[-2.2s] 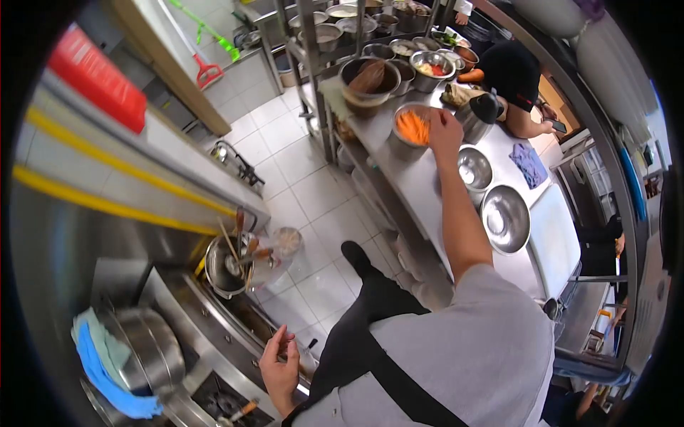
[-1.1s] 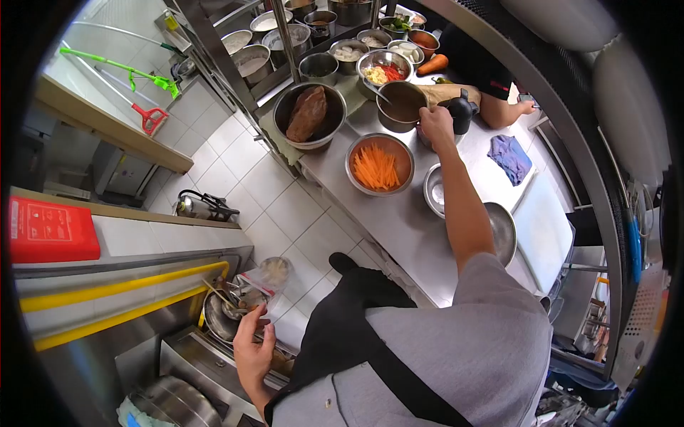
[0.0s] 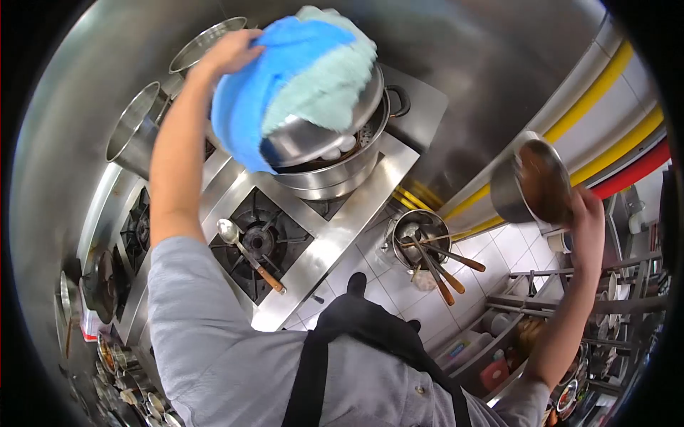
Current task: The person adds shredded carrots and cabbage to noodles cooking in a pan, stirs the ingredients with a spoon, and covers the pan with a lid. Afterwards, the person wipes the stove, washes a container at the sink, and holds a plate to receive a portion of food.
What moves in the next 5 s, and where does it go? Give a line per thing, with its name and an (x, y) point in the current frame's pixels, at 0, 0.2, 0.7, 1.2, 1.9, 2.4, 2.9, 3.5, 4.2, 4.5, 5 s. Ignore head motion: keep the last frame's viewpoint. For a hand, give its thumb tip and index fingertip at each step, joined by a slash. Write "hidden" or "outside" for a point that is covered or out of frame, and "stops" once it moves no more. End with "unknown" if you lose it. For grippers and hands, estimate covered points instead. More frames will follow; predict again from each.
small steel pot of brown sauce: (531, 184) (449, 97) (317, 80) hidden hidden hidden hidden hidden hidden hidden hidden
steel steamer lid draped with blue and green cloths: (299, 91) (266, 80) (248, 82) (266, 79) (295, 103) (324, 97) (324, 97) hidden hidden hidden hidden
left hand: (262, 48)/(264, 35) (215, 45)/(220, 34) (201, 50)/(204, 44) (214, 44)/(217, 37) (353, 80)/(347, 48) (400, 342)/(402, 330) (521, 288)/(525, 281) (587, 221)/(591, 215) (655, 152)/(657, 149) unknown
right hand: (571, 192)/(566, 199) (485, 93)/(486, 107) (332, 69)/(334, 74) (289, 97)/(290, 91) (493, 286)/(494, 279) (514, 327)/(519, 316) (550, 340)/(556, 333) (622, 284)/(629, 282) (629, 225)/(630, 226) (638, 214)/(638, 218) (636, 209)/(637, 216)

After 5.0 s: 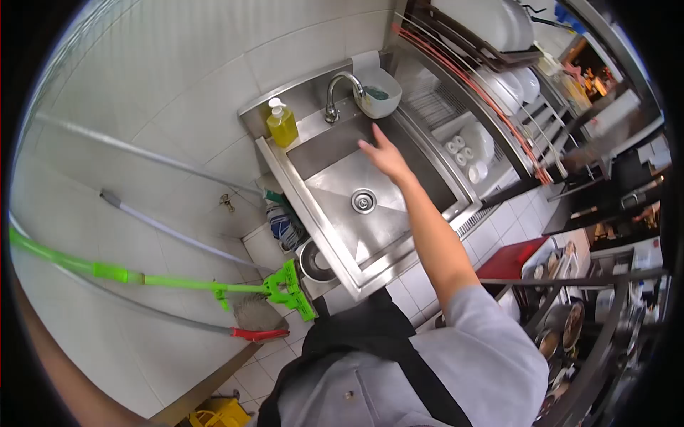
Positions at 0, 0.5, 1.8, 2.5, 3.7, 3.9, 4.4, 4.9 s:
translucent white plastic container: hidden (249, 232) (390, 184) (383, 167) (344, 206) (382, 200) (381, 194) (385, 194)
right hand: (358, 142)/(373, 126) (334, 130)/(332, 135) (372, 147)/(375, 149) (383, 164)/(382, 162) (428, 200)/(430, 203) (438, 190)/(439, 189) (472, 234)/(474, 229) (441, 335)/(452, 328)

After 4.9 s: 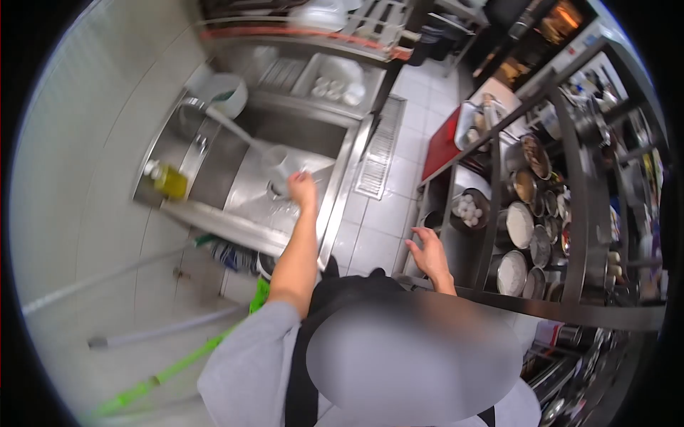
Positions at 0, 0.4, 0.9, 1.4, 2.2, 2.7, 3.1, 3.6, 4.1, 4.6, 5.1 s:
long light blue towel: hidden hidden hidden hidden (618, 290) (618, 290) (623, 289) (624, 303) (624, 293) (625, 284) (620, 287)
left hand: (304, 173)/(299, 173) (391, 227)/(386, 227) (458, 349)/(460, 339) (490, 348)/(491, 343) (574, 352)/(575, 349) (625, 302)/(628, 295) (623, 302)/(624, 302) (618, 303)/(617, 302) (608, 291)/(607, 290) (603, 285)/(601, 285) (602, 285)/(599, 284)
right hand: (409, 243)/(415, 230) (428, 311)/(433, 299) (481, 383)/(480, 387) (510, 393)/(508, 397) (548, 394)/(542, 395) (572, 371)/(568, 372) (595, 348)/(592, 352) (620, 324)/(621, 322) (624, 299)/(625, 295) (623, 291)/(625, 282) (611, 284)/(612, 278)

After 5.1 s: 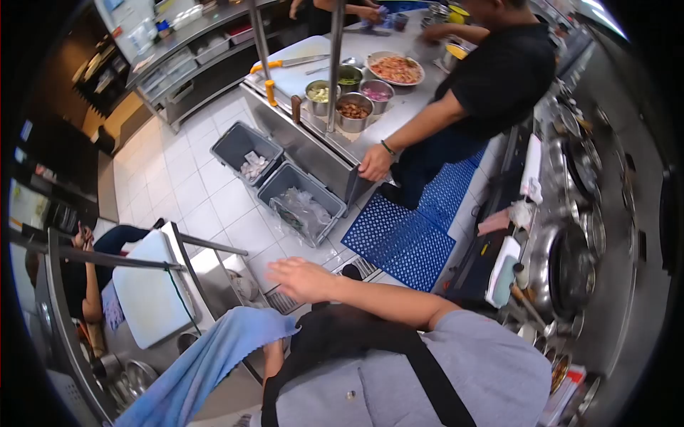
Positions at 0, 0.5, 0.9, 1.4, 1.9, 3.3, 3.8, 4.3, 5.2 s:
long light blue towel: (208, 363) (186, 420) outside outside outside outside outside outside hidden
white square bowl: hidden hidden hidden hidden hidden hidden outside (341, 236) (371, 150)
left hand: (265, 311)/(264, 308) (299, 356)/(293, 355) (350, 410)/(348, 406) outside unknown
right hand: (281, 291)/(267, 275) (286, 261)/(276, 250) (259, 305)/(250, 298) (240, 385)/(239, 380) (245, 395)/(243, 386) unknown

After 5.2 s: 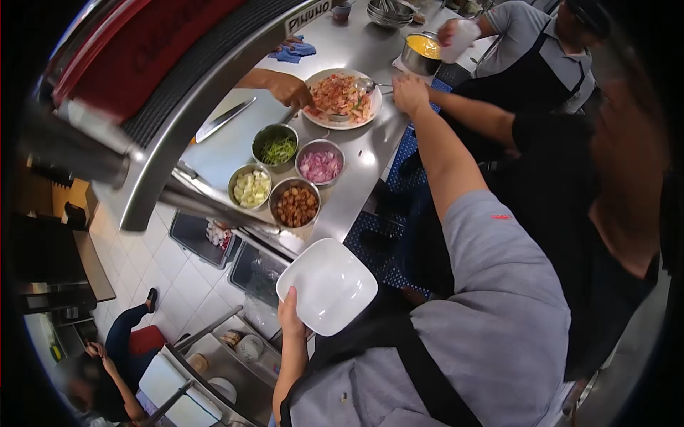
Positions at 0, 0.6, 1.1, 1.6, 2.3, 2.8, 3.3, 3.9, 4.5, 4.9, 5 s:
white square bowl: (327, 286) (347, 249) (341, 209) (332, 201) (334, 115) (338, 102) (322, 113) (328, 111) (328, 104) (329, 221) (318, 267)
metal serving spoon: (371, 85) (369, 87) (375, 93) (369, 97) (366, 97) (350, 83) (377, 83) (373, 93) (377, 86) (372, 106) (375, 115)
left hand: (286, 288)/(298, 275) (309, 245)/(313, 238) (303, 206)/(315, 201) (293, 195)/(307, 192) (310, 99)/(312, 109) (307, 96)/(322, 93) (291, 106)/(303, 106) (299, 98)/(312, 103) (293, 103)/(307, 96) (284, 220)/(306, 202) (271, 274)/(291, 250)
right hand: (399, 88)/(396, 80) (392, 101)/(392, 96) (396, 111)/(396, 112) (378, 98)/(385, 95) (376, 99)/(381, 102) (386, 95)/(388, 94) (387, 93)/(389, 96) (391, 104)/(388, 103) (396, 94)/(395, 96) (380, 113)/(384, 108) (379, 127)/(380, 122)

